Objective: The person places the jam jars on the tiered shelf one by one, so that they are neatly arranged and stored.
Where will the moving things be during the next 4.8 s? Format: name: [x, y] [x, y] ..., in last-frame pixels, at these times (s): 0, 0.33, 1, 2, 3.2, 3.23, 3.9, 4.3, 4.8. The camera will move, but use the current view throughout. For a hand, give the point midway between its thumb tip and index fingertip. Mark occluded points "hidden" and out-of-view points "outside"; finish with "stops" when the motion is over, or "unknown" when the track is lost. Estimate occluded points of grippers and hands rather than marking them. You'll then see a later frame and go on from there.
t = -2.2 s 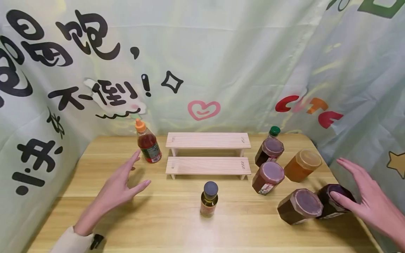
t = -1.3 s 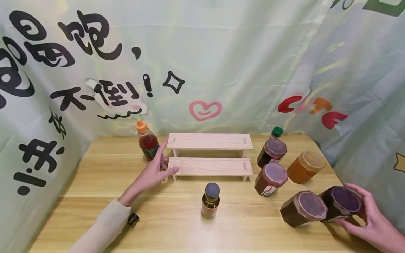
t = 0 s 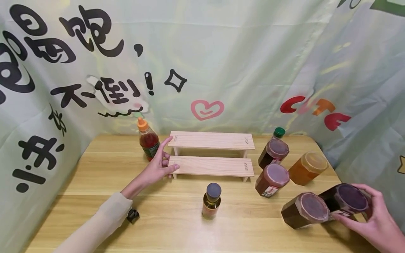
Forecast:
dark purple jam jar: [344, 201] [351, 189] [341, 154] [254, 124] [198, 128] [198, 128] [195, 128] stops
right hand: [351, 202] [362, 189] [353, 152] [259, 119] [200, 124] [200, 124] [198, 123] [208, 118] [236, 119]

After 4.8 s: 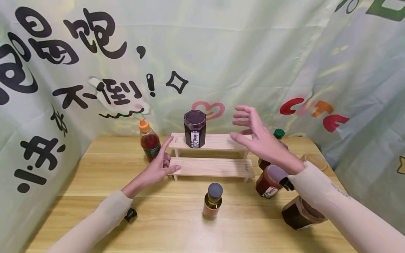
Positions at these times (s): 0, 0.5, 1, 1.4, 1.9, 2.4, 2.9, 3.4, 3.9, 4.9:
dark red jam jar: [302, 212] [302, 212] [302, 212] [302, 212] [302, 212] [312, 216] [315, 207] [319, 187] [309, 158] [254, 130]
right hand: [237, 120] [278, 135] [311, 164] [323, 200] [314, 208] [316, 211] [319, 202] [325, 181] [316, 151] [258, 123]

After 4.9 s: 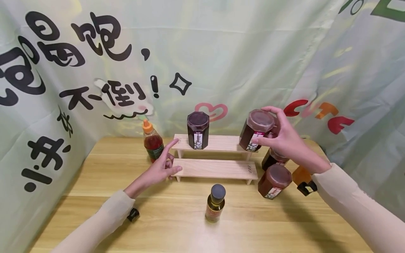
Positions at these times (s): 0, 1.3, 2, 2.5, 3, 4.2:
dark red jam jar: [257, 131] [234, 131] stops
right hand: [261, 125] [237, 125] [252, 123] [274, 137] [286, 163] [281, 181]

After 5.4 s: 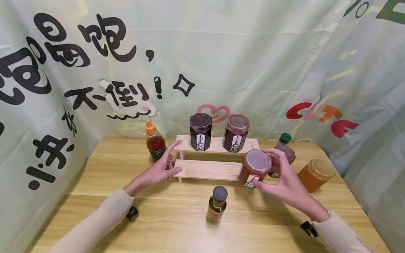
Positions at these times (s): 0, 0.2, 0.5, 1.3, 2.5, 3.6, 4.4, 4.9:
light red jam jar: [254, 169] [245, 167] [232, 166] [202, 163] [197, 161] stops
right hand: [263, 167] [252, 165] [238, 165] [208, 162] [203, 159] [242, 163] [311, 165] [332, 165]

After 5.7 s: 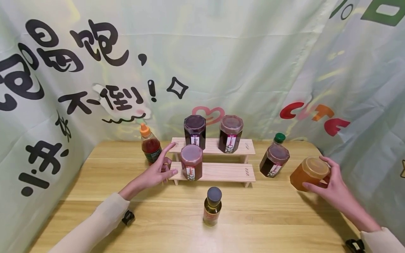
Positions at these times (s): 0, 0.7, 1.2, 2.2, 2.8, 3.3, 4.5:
yellow-orange jam jar: [309, 174] [309, 176] [305, 179] [262, 169] [234, 165] [223, 164] [217, 163]
right hand: [318, 171] [317, 172] [311, 174] [269, 165] [241, 163] [227, 162] [227, 160]

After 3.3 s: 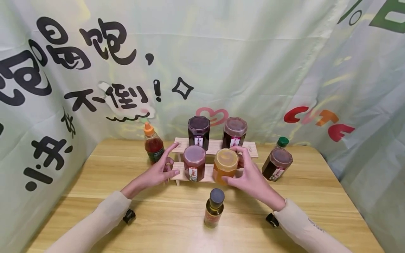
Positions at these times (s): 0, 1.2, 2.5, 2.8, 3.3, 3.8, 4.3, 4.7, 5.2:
dark red jam jar: [277, 164] [277, 164] [277, 164] [277, 164] [277, 164] [277, 164] [280, 164] [280, 164] [285, 172]
right hand: [230, 164] [230, 162] [272, 161] [285, 160] [292, 160] [289, 161] [282, 161] [282, 161] [286, 168]

